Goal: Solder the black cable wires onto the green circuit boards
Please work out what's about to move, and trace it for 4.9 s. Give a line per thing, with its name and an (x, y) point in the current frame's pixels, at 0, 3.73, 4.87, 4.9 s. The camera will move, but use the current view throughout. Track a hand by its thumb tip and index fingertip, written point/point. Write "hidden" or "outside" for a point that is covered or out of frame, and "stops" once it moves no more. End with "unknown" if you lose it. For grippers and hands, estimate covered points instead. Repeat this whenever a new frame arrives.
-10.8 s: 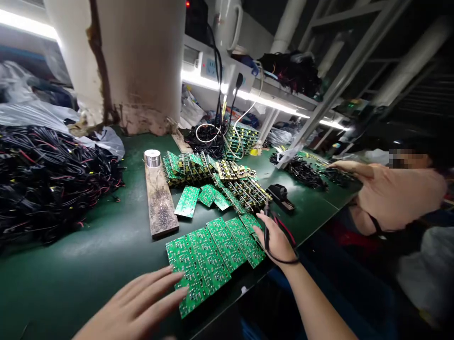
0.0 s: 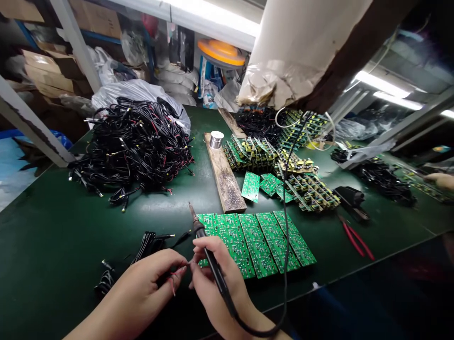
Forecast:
black soldering iron: (213, 264) (283, 319) (275, 313) (275, 313)
bundled black cable: (145, 253) (156, 264) stops
left hand: (185, 268)/(187, 276) (188, 288)/(185, 292) (191, 278)/(190, 288) (192, 278)/(191, 288)
right hand: (196, 264)/(194, 244) (265, 308)/(258, 304) (252, 301)/(245, 301) (253, 301)/(245, 300)

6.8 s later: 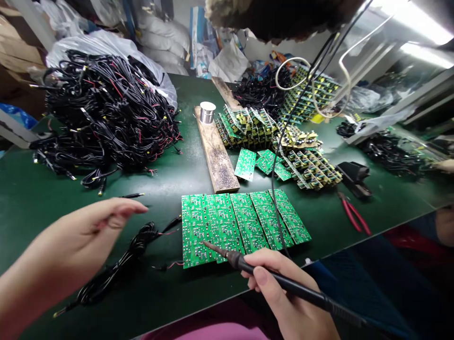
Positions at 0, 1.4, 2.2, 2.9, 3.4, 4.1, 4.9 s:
black soldering iron: (273, 277) (250, 272) (256, 275) (253, 262) (247, 265) (247, 266) (257, 265)
right hand: (255, 267)/(245, 266) (225, 263)/(217, 260) (237, 265)/(229, 260) (232, 255)/(224, 252) (225, 256)/(216, 255) (225, 257)/(217, 255) (238, 255)/(230, 251)

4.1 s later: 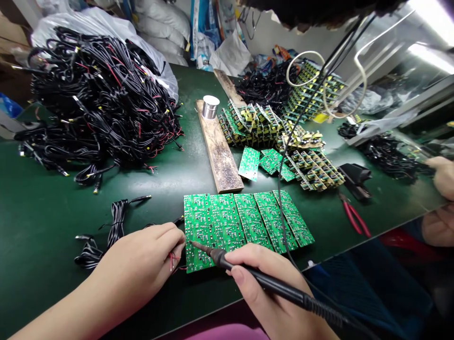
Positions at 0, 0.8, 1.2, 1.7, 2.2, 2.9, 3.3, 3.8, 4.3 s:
black soldering iron: (259, 277) (269, 275) (273, 278) (268, 255) (210, 243) (208, 243) (212, 239) (259, 245) (247, 249)
bundled black cable: (89, 253) (91, 255) (89, 253) hidden hidden (127, 265) hidden hidden hidden
bundled black cable: hidden hidden hidden (148, 224) (149, 238) (144, 238) (136, 214) (144, 205) (144, 211)
left hand: (176, 244)/(176, 254) (175, 244)/(176, 255) (175, 250)/(177, 253) (174, 226)/(164, 237) (172, 240)/(166, 253) (137, 214)/(137, 220) (172, 236)/(176, 244) (177, 225)/(177, 231) (181, 223)/(179, 229)
right hand: (234, 265)/(226, 264) (248, 262)/(240, 259) (252, 265)/(245, 260) (249, 244)/(240, 240) (188, 236)/(182, 223) (191, 236)/(180, 220) (194, 233)/(184, 216) (236, 235)/(230, 231) (225, 239)/(217, 237)

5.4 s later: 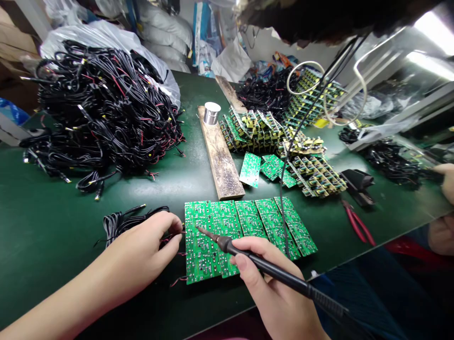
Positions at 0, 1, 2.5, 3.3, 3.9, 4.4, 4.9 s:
black soldering iron: (262, 265) (253, 253) (266, 247) (222, 230) (216, 232) (252, 238) (242, 239)
bundled black cable: (111, 227) (111, 227) (114, 218) (114, 214) (111, 214) (103, 226) (103, 225)
left hand: (180, 233)/(178, 237) (183, 229)/(180, 236) (177, 218)/(174, 226) (190, 222)/(184, 233) (192, 221)/(187, 232) (182, 213)/(179, 222) (180, 214)/(175, 222)
right hand: (240, 250)/(232, 247) (233, 243)/(226, 240) (243, 237)/(236, 235) (203, 223)/(202, 204) (199, 221)/(192, 205) (231, 230)/(225, 221) (222, 229)/(214, 225)

